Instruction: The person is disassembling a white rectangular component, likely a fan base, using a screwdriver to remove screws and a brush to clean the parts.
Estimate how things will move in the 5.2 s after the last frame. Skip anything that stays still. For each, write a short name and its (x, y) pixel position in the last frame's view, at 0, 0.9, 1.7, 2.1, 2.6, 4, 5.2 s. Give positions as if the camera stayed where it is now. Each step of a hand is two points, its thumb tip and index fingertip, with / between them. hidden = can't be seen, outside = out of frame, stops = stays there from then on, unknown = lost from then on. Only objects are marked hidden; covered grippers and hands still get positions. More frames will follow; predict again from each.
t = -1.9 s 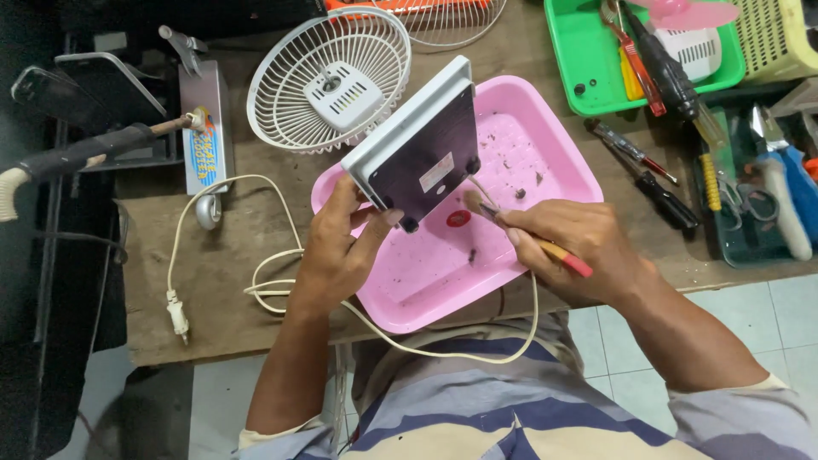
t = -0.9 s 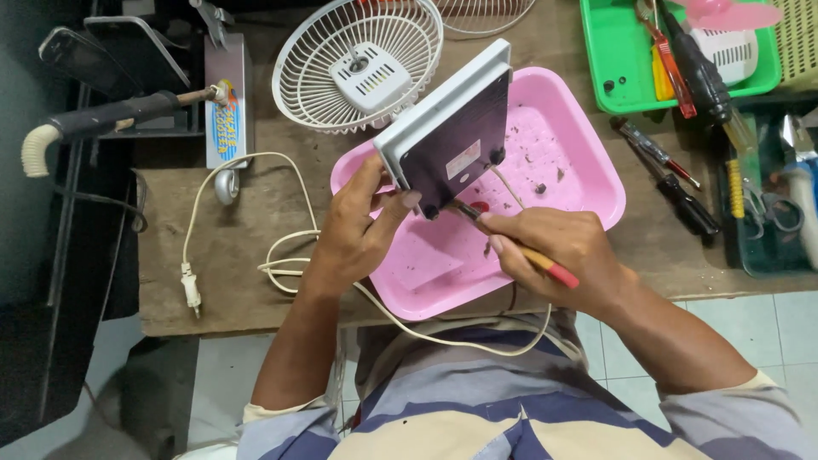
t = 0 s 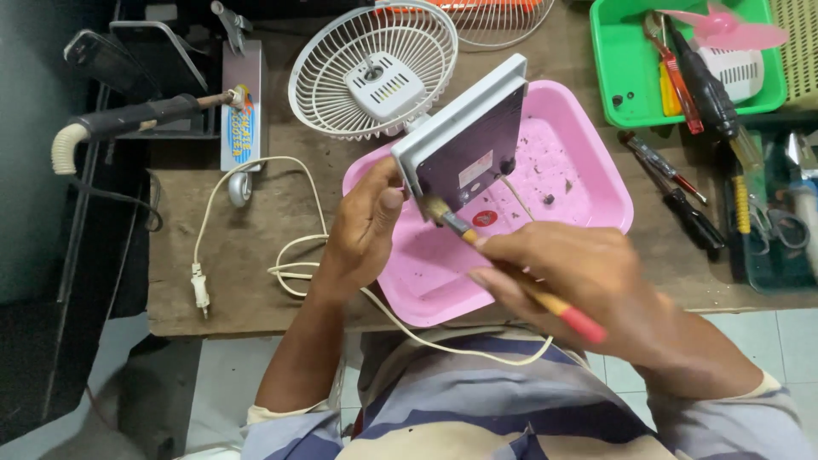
paintbrush with red-tipped wooden handle: (505, 267) (586, 88) (716, 50) (723, 63) (678, 127) (507, 287) (660, 204)
left hand: (397, 194)/(421, 156) (420, 197)/(415, 166) (421, 193)/(418, 159) (422, 192)/(418, 166) (420, 193)/(415, 155) (392, 185)/(407, 156) (387, 190)/(352, 138)
right hand: (480, 281)/(482, 255) (511, 125)/(515, 109) (653, 62)/(637, 61) (683, 86)/(660, 78) (615, 159)/(603, 145) (485, 300)/(482, 278) (655, 214)/(640, 183)

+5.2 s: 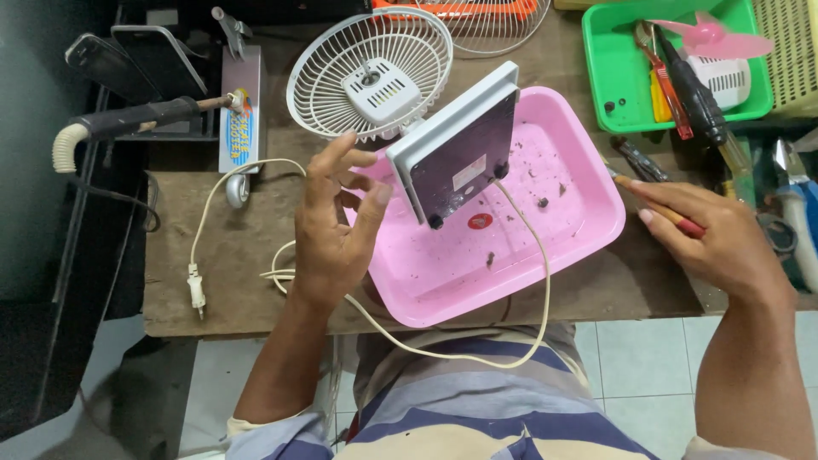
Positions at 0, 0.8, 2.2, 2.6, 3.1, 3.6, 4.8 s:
paintbrush with red-tipped wooden handle: (649, 202) (638, 224) stops
black-handled screwdriver: hidden hidden (683, 194) (658, 193) (651, 191) (642, 189) (631, 123)
left hand: (385, 188)/(351, 137) (425, 233)/(367, 153) (444, 214)/(435, 227) (445, 215)/(442, 218) (444, 210)/(436, 222) (444, 212)/(442, 217) (443, 211)/(454, 212)
right hand: (647, 216)/(632, 186) (683, 234)/(662, 186) (681, 198)/(698, 183) (670, 195)/(665, 192) (659, 198)/(656, 195) (646, 195)/(649, 185) (598, 145)/(609, 125)

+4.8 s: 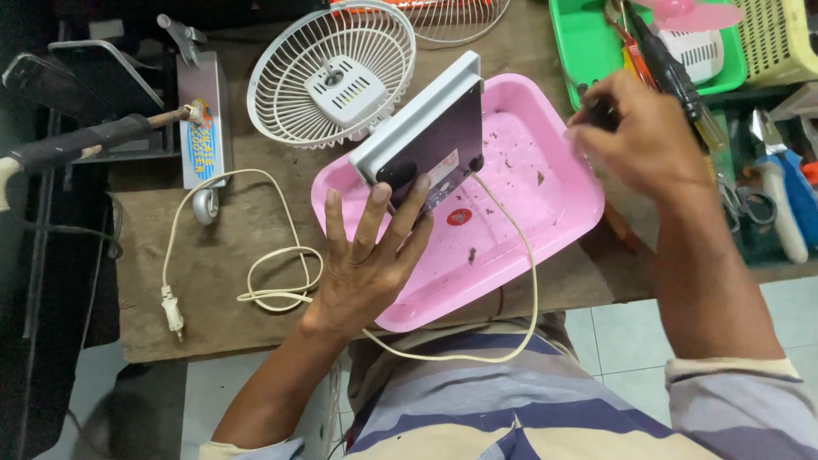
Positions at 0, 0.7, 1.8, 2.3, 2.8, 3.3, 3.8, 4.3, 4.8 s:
black-handled screwdriver: (598, 112) (602, 22) (435, 233) (431, 243) (432, 245) (433, 238) stops
left hand: (416, 216)/(426, 216) (410, 215)/(416, 221) (419, 232)/(384, 212) (389, 227)/(363, 192) (408, 221)/(386, 178) stops
right hand: (570, 133)/(580, 112) (587, 53)/(599, 21) (424, 238)/(431, 221) (417, 250)/(432, 228) (424, 244)/(433, 229) stops

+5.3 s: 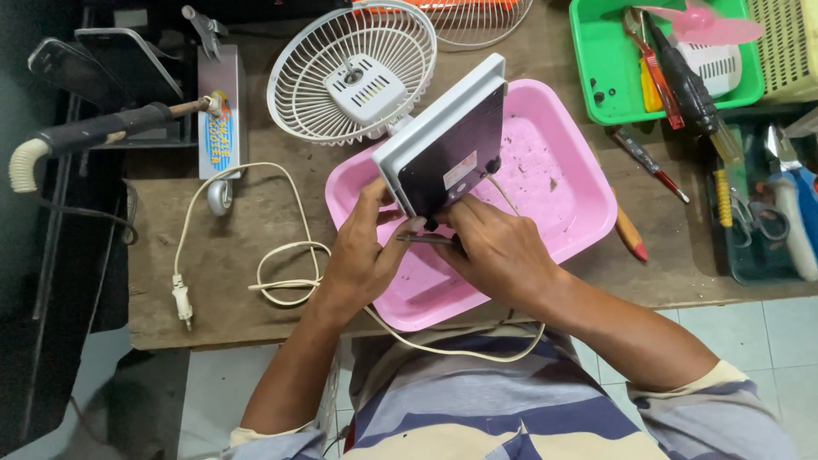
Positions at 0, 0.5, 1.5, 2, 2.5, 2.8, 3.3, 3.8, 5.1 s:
black-handled screwdriver: (451, 241) (455, 237) (453, 239) (452, 241) (449, 242) (444, 237) (447, 237) (463, 235) (613, 174)
left hand: (425, 220)/(405, 174) (422, 220)/(404, 178) (421, 220)/(404, 178) (422, 221)/(403, 177) (421, 220)/(403, 178) (420, 220)/(405, 179) (422, 221)/(407, 181) (422, 221)/(407, 179) (425, 194)/(413, 124)
right hand: (436, 244)/(446, 223) (437, 241)/(448, 226) (435, 239)/(448, 227) (436, 238)/(449, 228) (440, 235)/(448, 227) (443, 236)/(451, 229) (442, 240)/(449, 227) (450, 237)/(463, 222) (581, 183)/(576, 183)

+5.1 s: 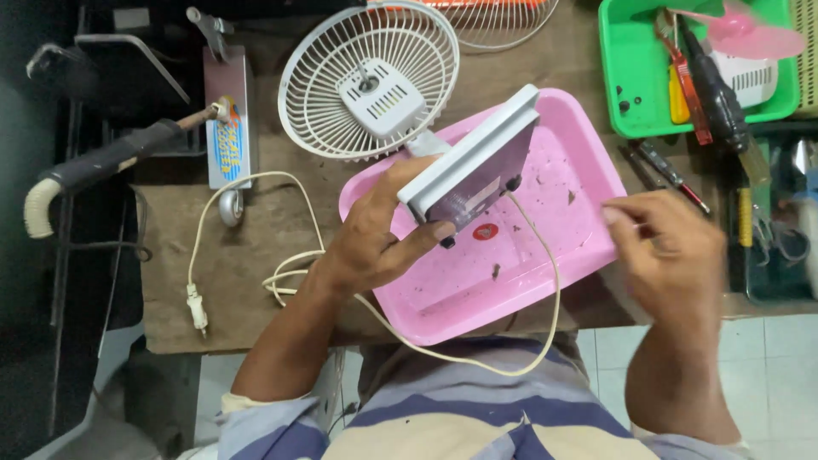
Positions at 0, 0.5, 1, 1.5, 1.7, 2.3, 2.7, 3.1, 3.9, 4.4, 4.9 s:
white desk fan with rectangular base: (460, 151) (465, 159) (466, 159) (465, 166) (464, 170) (459, 165) (459, 165) (459, 166) (466, 158) stops
left hand: (448, 227)/(439, 158) (430, 240)/(440, 175) (434, 241)/(436, 172) (440, 239)/(434, 177) (441, 239)/(432, 173) (444, 236)/(429, 171) (444, 234)/(429, 170) (443, 233)/(430, 169) (444, 232)/(430, 174) (440, 231)/(427, 180) (442, 234)/(428, 181)
right hand: (607, 210)/(602, 209) (453, 244)/(460, 268) (461, 247)/(468, 251) (453, 255)/(462, 243) (451, 256)/(465, 243) (450, 255)/(463, 241) (452, 256)/(466, 245) (453, 255)/(463, 243) stops

